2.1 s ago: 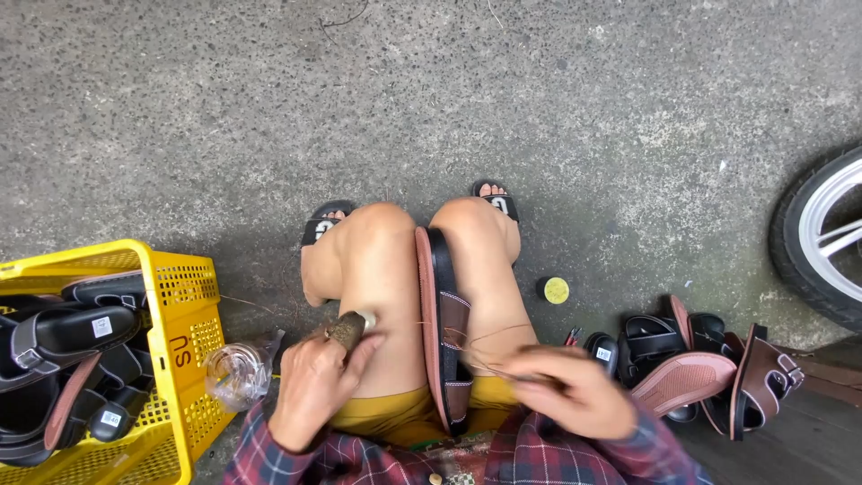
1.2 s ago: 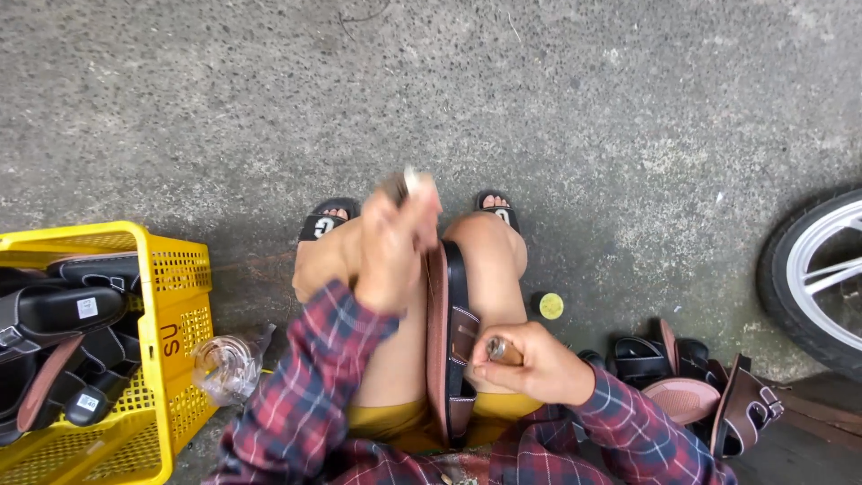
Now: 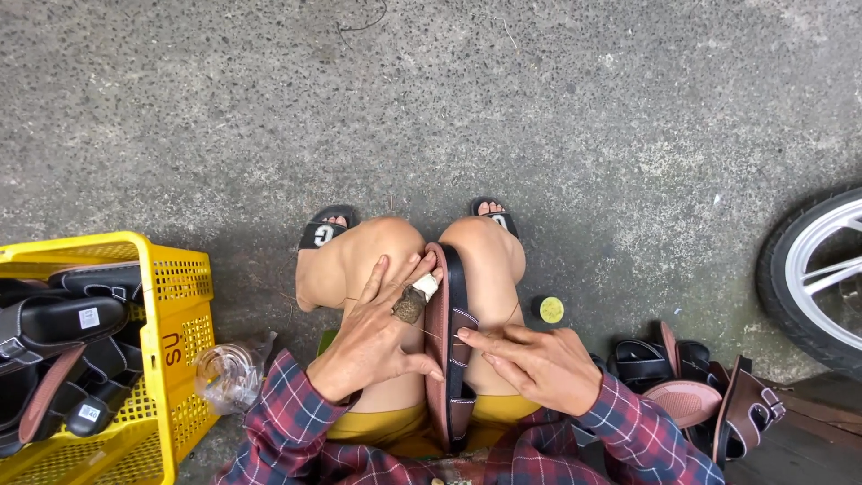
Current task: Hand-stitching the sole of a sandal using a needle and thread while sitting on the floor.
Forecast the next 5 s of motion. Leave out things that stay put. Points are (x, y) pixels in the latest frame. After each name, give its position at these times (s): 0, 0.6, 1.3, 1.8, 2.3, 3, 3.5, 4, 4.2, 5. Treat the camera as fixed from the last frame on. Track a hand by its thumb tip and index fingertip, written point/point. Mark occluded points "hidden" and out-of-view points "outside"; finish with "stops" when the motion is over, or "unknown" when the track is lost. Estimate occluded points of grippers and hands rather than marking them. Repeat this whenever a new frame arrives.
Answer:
wooden-handled stitching awl: (493, 341) (490, 348) (490, 348) (503, 356) (516, 364) (513, 358) (510, 354) (501, 329) stops
brown stitching thread: (428, 335) (428, 335) (436, 340) (487, 347) (493, 332) (520, 354) (455, 347) (275, 248) (395, 300) (325, 272)
left hand: (437, 385)/(427, 331) (453, 392)/(450, 277) (409, 356)/(429, 335) (422, 349)/(421, 327) (418, 322)/(414, 299) (387, 361)/(368, 368) (417, 267)/(426, 279) (405, 139)/(405, 143) (357, 197)/(333, 196) (443, 375)/(439, 262)
right hand: (497, 357)/(465, 333) (474, 357)/(461, 337) (479, 356)/(462, 338) (555, 375)/(520, 352) (515, 373)/(504, 361) (585, 380)/(562, 363) (492, 363)/(485, 347) (478, 346)/(475, 337) (501, 346)/(482, 311) (502, 352)/(467, 317)

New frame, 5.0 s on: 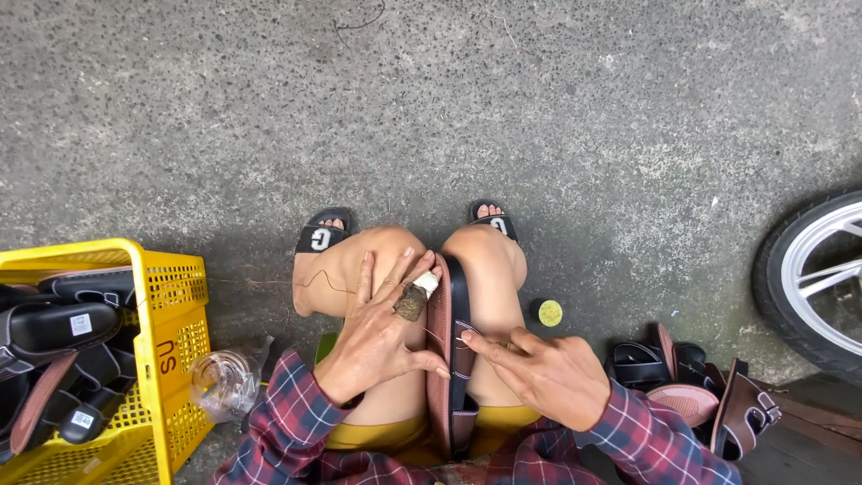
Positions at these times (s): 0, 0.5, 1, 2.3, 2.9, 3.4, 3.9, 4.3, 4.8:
wooden-handled stitching awl: (504, 345) (491, 346) (492, 344) (491, 368) (822, 369) (501, 357) (509, 348) (498, 336) (500, 337)
brown stitching thread: (323, 279) (323, 279) (440, 339) (484, 340) (543, 337) (459, 346) (387, 297) (329, 292) (329, 292)
left hand: (443, 386)/(439, 271) (454, 387)/(437, 312) (422, 361)/(433, 347) (443, 368)/(436, 371) (403, 363)/(404, 361) (440, 224)/(446, 237) (385, 200)/(374, 199) (437, 371)/(438, 261) (447, 373)/(441, 265)
right hand: (503, 362)/(468, 327) (479, 358)/(464, 340) (482, 354)/(465, 337) (485, 379)/(482, 365) outside/(831, 351) (486, 376)/(486, 375) (493, 355)/(483, 316) (490, 354)/(466, 326) (496, 357)/(463, 326)

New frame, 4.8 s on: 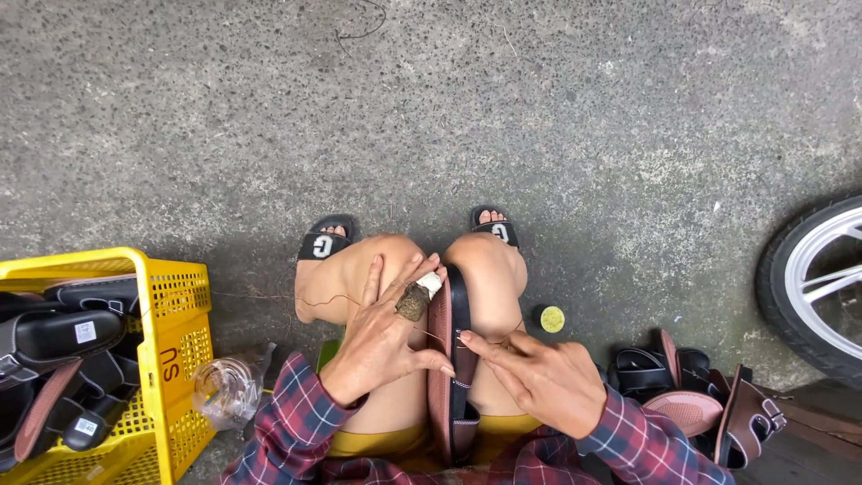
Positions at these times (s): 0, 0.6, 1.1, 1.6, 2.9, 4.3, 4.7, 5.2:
brown stitching thread: (323, 299) (335, 339) (437, 336) (489, 349) (480, 344) (274, 263) (398, 303) (312, 276)
left hand: (450, 381)/(444, 272) (421, 362)/(417, 354) (428, 358)/(438, 321) (412, 327)/(418, 316) (405, 376)/(406, 370) (413, 136)/(415, 147) (368, 254)/(356, 219) (445, 375)/(441, 273)
right hand: (500, 365)/(466, 334) (482, 353)/(468, 331) (484, 354)/(467, 338) (550, 398)/(524, 372) (507, 368)/(496, 345) (481, 352)/(484, 351) (499, 356)/(472, 324) (497, 349)/(463, 328)

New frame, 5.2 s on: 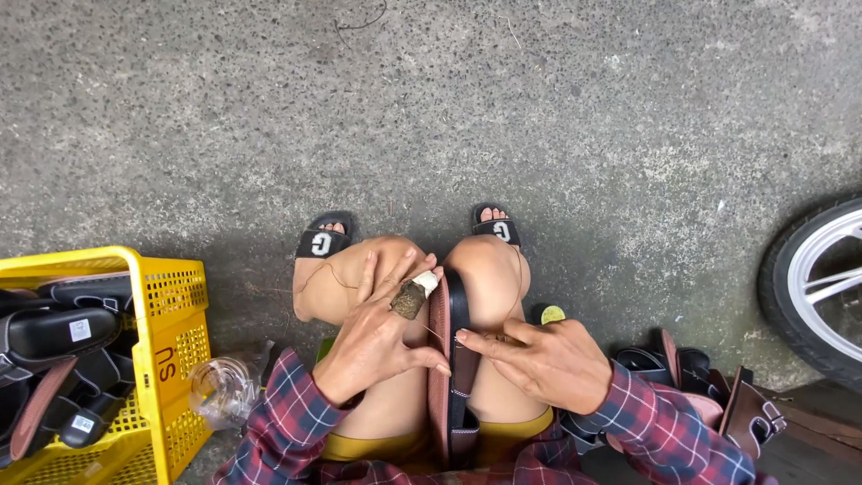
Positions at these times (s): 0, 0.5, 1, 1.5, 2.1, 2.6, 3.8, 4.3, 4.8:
wooden-handled stitching awl: (497, 341) (492, 337) (496, 341) (501, 346) (507, 350) (504, 359) (492, 337) (494, 326) (498, 328)
brown stitching thread: (330, 273) (330, 273) (429, 340) (476, 344) (480, 327) (474, 331) (447, 343) (263, 275) (399, 308)
left hand: (444, 379)/(441, 275) (441, 362)/(433, 312) (411, 349)/(433, 329) (418, 331)/(425, 322) (446, 351)/(450, 339) (430, 342)/(429, 339) (421, 236)/(424, 253) (409, 141)/(412, 163) (388, 275)/(386, 227)
right hand: (498, 354)/(463, 332) (478, 356)/(461, 334) (491, 351)/(464, 333) (566, 363)/(527, 339) (500, 360)/(493, 343) (492, 366)/(486, 352) (475, 356)/(472, 352) (470, 345)/(472, 344) (492, 340)/(460, 317)

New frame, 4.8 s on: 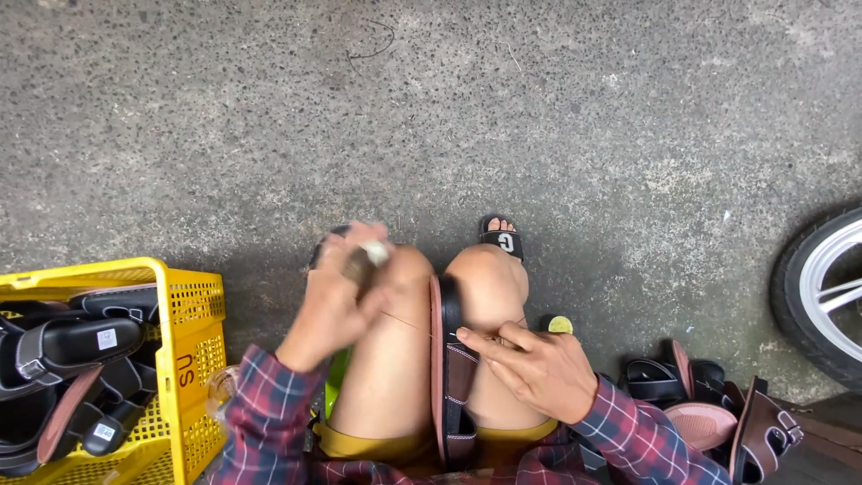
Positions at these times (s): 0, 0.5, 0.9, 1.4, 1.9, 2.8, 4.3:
wooden-handled stitching awl: (501, 341) (502, 337) (489, 343) (490, 349) (490, 354) (491, 361) (497, 343)
brown stitching thread: (404, 322) (332, 310) (332, 310) (432, 346) (466, 348) (486, 333) (390, 316)
left hand: (394, 289)/(391, 243) (443, 378)/(447, 280) (446, 366)/(427, 320) (414, 357)/(430, 338) (431, 350)/(425, 326) (445, 369)/(455, 352) (374, 231)/(352, 233)
right hand: (496, 353)/(464, 330) (494, 349)/(461, 331) (474, 356)/(458, 338) (480, 360)/(458, 342) (538, 363)/(501, 344) (489, 369)/(484, 357) (492, 355)/(470, 327)

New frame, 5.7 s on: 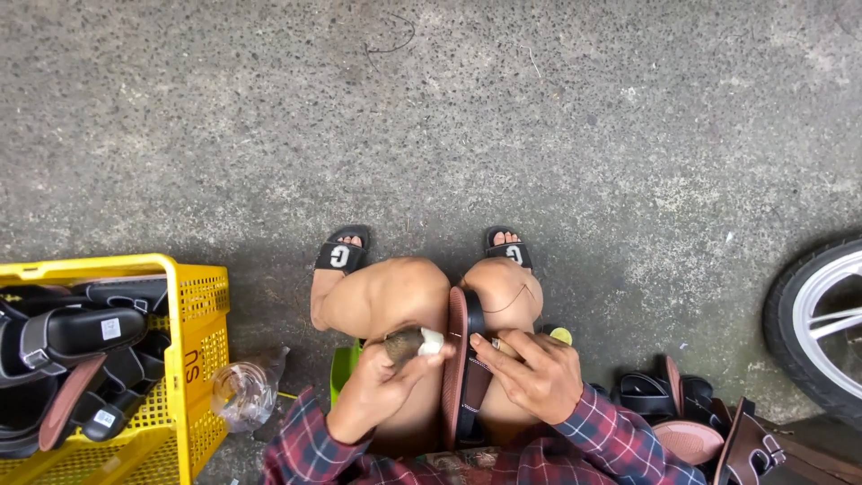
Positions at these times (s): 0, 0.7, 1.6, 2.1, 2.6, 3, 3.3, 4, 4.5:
wooden-handled stitching awl: (504, 346) (521, 380) (532, 365) (527, 358) (558, 325) (529, 353) (509, 346) (531, 331) (516, 341)
brown stitching thread: (453, 338) (486, 346) (483, 341) (487, 340) (491, 336) (460, 263) (452, 259) (446, 330) (438, 335)
left hand: (437, 362)/(447, 352) (420, 312)/(421, 309) (407, 360)/(406, 347) (421, 366)/(427, 357) (424, 281)/(437, 302) (463, 161)/(467, 175) (452, 172)/(464, 187) (401, 171)/(391, 168) (449, 375)/(455, 280)
right hand: (490, 355)/(476, 338) (530, 388)/(506, 367) (524, 370)/(511, 357) (516, 367)/(506, 353) (524, 342)/(537, 287) (502, 360)/(504, 353) (491, 362)/(489, 329) (511, 344)/(512, 305) (505, 354)/(480, 335)

